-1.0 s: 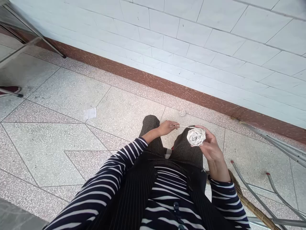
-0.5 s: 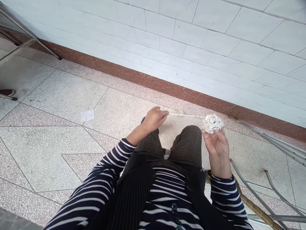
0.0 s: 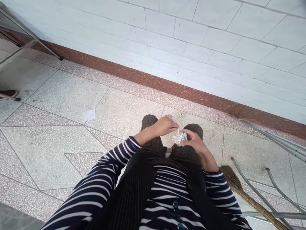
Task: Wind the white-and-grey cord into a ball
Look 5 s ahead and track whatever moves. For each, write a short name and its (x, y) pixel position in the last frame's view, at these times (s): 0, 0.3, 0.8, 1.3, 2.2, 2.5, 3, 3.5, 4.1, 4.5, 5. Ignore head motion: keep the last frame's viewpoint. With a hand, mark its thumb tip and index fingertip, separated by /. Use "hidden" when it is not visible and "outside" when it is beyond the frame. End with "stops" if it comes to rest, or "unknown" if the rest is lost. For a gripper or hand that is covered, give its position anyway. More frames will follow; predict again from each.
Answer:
white-and-grey cord ball: (180, 138) (194, 140) (195, 125) (183, 142) (178, 138) (179, 139) (200, 123) (179, 141) (199, 125) (177, 142) (195, 133)
left hand: (178, 128)/(177, 130) (178, 127)/(178, 128) (176, 136)/(173, 139) (179, 133)/(178, 135) (176, 130)/(175, 133) (178, 130)/(179, 132) (172, 140)/(170, 143) (179, 132)/(179, 133) (177, 143)/(176, 145) (174, 134)/(176, 136) (175, 138)/(171, 143)
right hand: (183, 138)/(184, 129) (197, 146)/(192, 132) (189, 126)/(194, 119) (186, 148)/(184, 135) (179, 144)/(177, 133) (181, 145)/(179, 132) (197, 128)/(201, 120) (180, 144)/(181, 135) (194, 128)/(204, 122) (178, 147)/(178, 139) (192, 139)/(197, 130)

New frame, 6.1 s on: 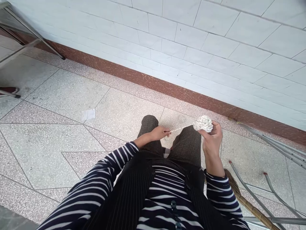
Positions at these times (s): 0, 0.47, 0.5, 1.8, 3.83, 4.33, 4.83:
white-and-grey cord ball: (204, 124) (189, 123) (190, 123) (177, 141) (176, 134) (178, 134) (176, 121)
left hand: (171, 134)/(170, 137) (189, 128)/(189, 128) (189, 128)/(188, 130) (176, 134)/(178, 138) (176, 141)/(175, 135) (179, 142)/(177, 134) (176, 127)/(175, 124)
right hand: (198, 129)/(209, 123) (184, 130)/(194, 120) (185, 130)/(195, 120) (177, 148)/(180, 138) unknown

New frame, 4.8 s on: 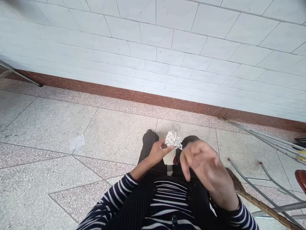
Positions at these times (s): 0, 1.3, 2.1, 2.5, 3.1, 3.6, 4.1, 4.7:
white-and-grey cord ball: (173, 140) (181, 161) (186, 137) (177, 152) (202, 137) (228, 135) (276, 143) (210, 121)
left hand: (174, 148)/(173, 142) (183, 172)/(181, 165) (176, 152)/(175, 156) (174, 144)/(175, 148) (183, 146)/(182, 151) (170, 122)/(168, 126) (168, 121)/(171, 122) (194, 129)/(192, 134)

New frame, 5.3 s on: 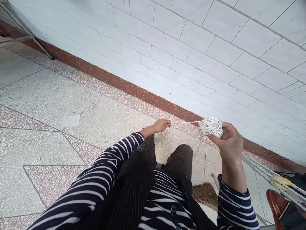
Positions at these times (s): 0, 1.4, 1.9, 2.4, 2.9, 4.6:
white-and-grey cord ball: (211, 127) (203, 138) (209, 128) (185, 134) (179, 144) (247, 149)
left hand: (170, 124)/(170, 128) (187, 134)/(185, 139) (179, 141)/(176, 145) (174, 139)/(172, 143) (178, 136)/(178, 139) (169, 116)/(173, 117)
right hand: (206, 134)/(215, 124) (205, 140)/(205, 132) (208, 132)/(213, 124) (184, 137)/(185, 130) (180, 149)/(181, 139) (246, 153)/(254, 143)

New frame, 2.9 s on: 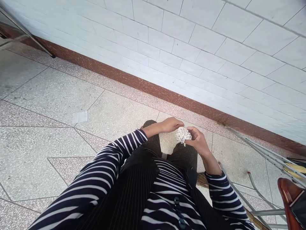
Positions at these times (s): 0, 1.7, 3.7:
white-and-grey cord ball: (183, 135) (258, 137) (237, 113)
left hand: (182, 126)/(182, 130) (171, 107)/(175, 107) (163, 107)/(165, 108)
right hand: (184, 140)/(185, 130) (258, 143)/(268, 133) (229, 109)/(238, 99)

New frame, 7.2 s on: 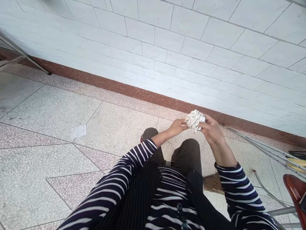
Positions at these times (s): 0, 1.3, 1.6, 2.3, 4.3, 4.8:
white-and-grey cord ball: (195, 120) (182, 143) (185, 140) (205, 144) (269, 131) (291, 142)
left hand: (192, 127)/(192, 126) (180, 132)/(176, 135) (179, 132)/(177, 136) (175, 133)/(176, 134) (176, 120)/(177, 122) (167, 117)/(169, 120)
right hand: (196, 124)/(197, 115) (185, 146)/(180, 139) (188, 145)/(185, 131) (206, 145)/(200, 132) unknown

